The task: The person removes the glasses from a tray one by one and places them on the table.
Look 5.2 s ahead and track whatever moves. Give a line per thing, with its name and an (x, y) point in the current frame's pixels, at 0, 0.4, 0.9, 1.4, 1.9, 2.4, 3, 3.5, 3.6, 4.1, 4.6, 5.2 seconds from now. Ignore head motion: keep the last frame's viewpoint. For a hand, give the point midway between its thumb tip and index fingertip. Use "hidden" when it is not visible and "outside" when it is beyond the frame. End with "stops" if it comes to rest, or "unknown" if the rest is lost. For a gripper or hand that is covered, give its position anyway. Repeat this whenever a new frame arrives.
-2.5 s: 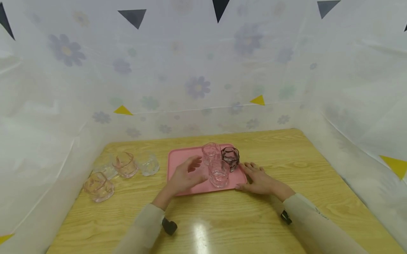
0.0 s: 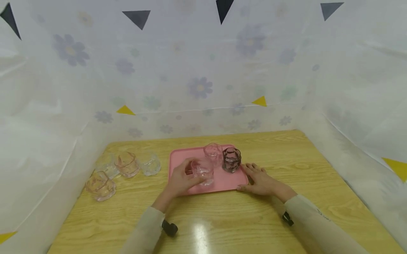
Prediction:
pink faceted glass: (203, 171) (189, 173) (167, 180) (145, 184) (130, 185) (125, 185) stops
left hand: (205, 169) (192, 171) (169, 177) (147, 182) (131, 184) (125, 183) (123, 181) (122, 181) (122, 181) (119, 180) (118, 175) (160, 164)

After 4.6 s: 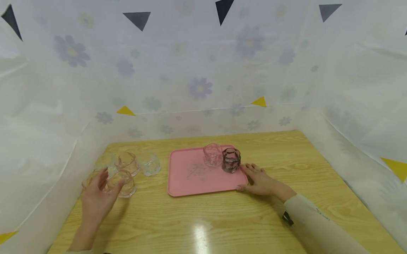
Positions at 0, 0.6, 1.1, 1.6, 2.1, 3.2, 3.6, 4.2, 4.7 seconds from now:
pink faceted glass: (212, 155) (212, 155) (212, 155) (212, 155) (212, 155) (211, 156) (205, 157) (193, 159) (179, 166)
left hand: (118, 175) (160, 164) (190, 159) (204, 156) (211, 152) (214, 153) (208, 153) (196, 155) (181, 163)

